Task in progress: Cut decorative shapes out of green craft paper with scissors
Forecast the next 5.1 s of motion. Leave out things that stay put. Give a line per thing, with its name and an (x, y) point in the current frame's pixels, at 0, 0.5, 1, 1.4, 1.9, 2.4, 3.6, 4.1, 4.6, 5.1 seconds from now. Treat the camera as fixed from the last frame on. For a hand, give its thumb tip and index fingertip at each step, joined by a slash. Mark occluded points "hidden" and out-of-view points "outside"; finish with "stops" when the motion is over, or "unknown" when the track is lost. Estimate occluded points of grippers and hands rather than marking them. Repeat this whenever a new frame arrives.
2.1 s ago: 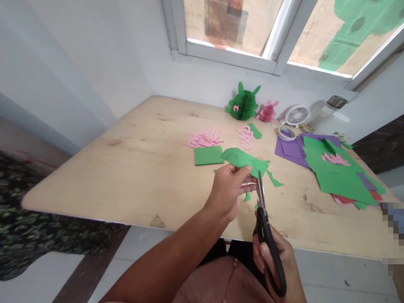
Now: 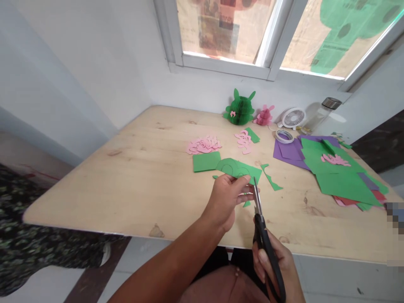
left hand: (255, 175)/(251, 180) (258, 185)/(257, 188) (256, 185)/(254, 188) (255, 184)/(255, 189) (256, 184)/(256, 187) (257, 184)/(256, 189) (254, 187)/(255, 191) (253, 186)/(253, 191) (255, 189)/(253, 194) (255, 189)/(254, 195)
right hand: (256, 250)/(249, 240) (262, 251)/(251, 224) (261, 253)/(251, 227) (260, 254)/(251, 232) (258, 253)/(250, 231) (258, 254)/(252, 229) (259, 253)/(254, 224) (262, 252)/(254, 224) (266, 254)/(260, 222) (265, 257)/(261, 225)

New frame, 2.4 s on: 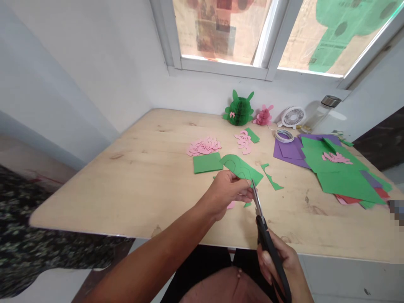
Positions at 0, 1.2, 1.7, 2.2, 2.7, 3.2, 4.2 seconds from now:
black-handled scissors: (263, 230) (265, 231) (265, 231) (267, 231) (268, 231) (269, 232) (270, 235)
right hand: (259, 253)/(253, 229) (260, 253)/(255, 224) (263, 252)/(255, 224) (267, 254)/(261, 222) (266, 256)/(262, 225) (273, 256)/(256, 231) (270, 260)/(256, 235)

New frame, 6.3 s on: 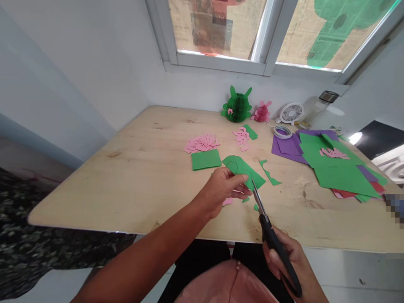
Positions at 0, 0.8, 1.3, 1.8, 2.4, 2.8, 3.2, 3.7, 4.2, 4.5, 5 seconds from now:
black-handled scissors: (267, 227) (267, 227) (268, 226) (267, 224) (266, 223) (267, 222) (266, 221) (267, 220) (266, 218) stops
green paper piece with drawn outlines: (244, 170) (245, 172) (246, 173) (246, 173) (245, 175) (247, 176) stops
left hand: (252, 178)/(249, 185) (253, 178)/(251, 181) (256, 181)/(254, 185) (257, 182)/(254, 184) (258, 182)/(256, 184) (259, 184)/(256, 186) (259, 187)/(256, 189) (263, 188)/(259, 189) (260, 185)/(259, 186) stops
right hand: (267, 251)/(257, 227) (269, 250)/(257, 221) (268, 248)/(258, 219) (268, 248)/(258, 218) (271, 245)/(254, 215) (277, 245)/(254, 227) (274, 242)/(253, 220) (271, 241)/(256, 217) (268, 238)/(255, 216) (267, 238)/(254, 218) (266, 235)/(253, 213)

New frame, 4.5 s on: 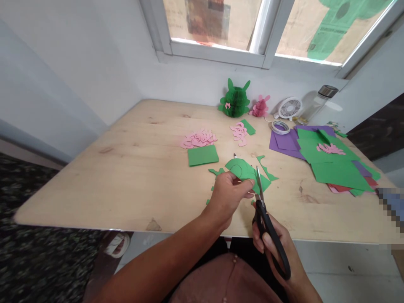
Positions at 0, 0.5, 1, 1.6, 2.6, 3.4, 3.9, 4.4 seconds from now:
black-handled scissors: (263, 214) (262, 213) (261, 212) (259, 211) (246, 189) (265, 182) (279, 176) (291, 177)
green paper piece with drawn outlines: (247, 173) (247, 172) (243, 170) (213, 164) (201, 172) (242, 198) (248, 195) (268, 216)
left hand: (258, 182)/(256, 182) (257, 181)/(255, 180) (254, 179)/(252, 180) (225, 169)/(221, 170) (210, 175)/(209, 183) (250, 203)/(255, 195) (261, 203)/(263, 189) (276, 230)/(281, 197)
right hand: (264, 234)/(251, 213) (263, 231)/(250, 209) (260, 231)/(250, 225) (258, 229)/(250, 208) (241, 204)/(241, 187) unknown

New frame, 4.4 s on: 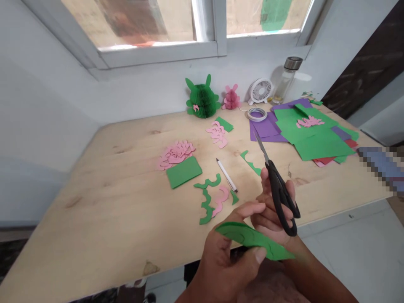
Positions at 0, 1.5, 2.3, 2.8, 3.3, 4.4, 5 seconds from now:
black-handled scissors: (273, 174) (256, 218) (321, 266) (258, 222) (252, 215) (259, 212) (255, 179)
green paper piece with drawn outlines: (254, 238) (249, 195) (351, 271) (257, 198) (230, 191) (209, 184) (223, 195)
left hand: (264, 252)/(264, 210) (262, 206)/(260, 204) (355, 279)/outside (267, 205)/(264, 203) (240, 198)/(238, 196) (222, 187)/(221, 191) (232, 202)/(233, 205)
right hand: (286, 182)/(266, 171) (303, 213)/(299, 192) (303, 227)/(291, 210) (285, 240)/(267, 226) (272, 239)/(251, 225) (276, 239)/(253, 215) (245, 202)/(247, 175)

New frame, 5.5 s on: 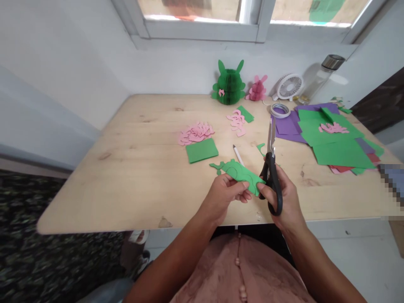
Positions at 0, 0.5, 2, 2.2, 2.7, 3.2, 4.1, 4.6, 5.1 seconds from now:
black-handled scissors: (271, 166) (271, 166) (255, 204) (256, 200) (256, 198) (257, 195) stops
green paper piece with drawn outlines: (244, 176) (244, 176) (222, 154) (227, 156) (232, 159) (234, 159) (236, 163) stops
left hand: (252, 184)/(251, 186) (255, 185)/(254, 188) (231, 161)/(228, 167) (236, 164)/(234, 168) (240, 166)/(240, 170) (243, 167)/(242, 172) (247, 170)/(246, 174) stops
right hand: (256, 183)/(263, 161) (257, 184)/(266, 160) (257, 226)/(247, 197) (257, 220)/(247, 195) (258, 216)/(247, 193) (258, 213)/(247, 195) (260, 210)/(248, 194) (261, 210)/(255, 214) (261, 209)/(255, 213)

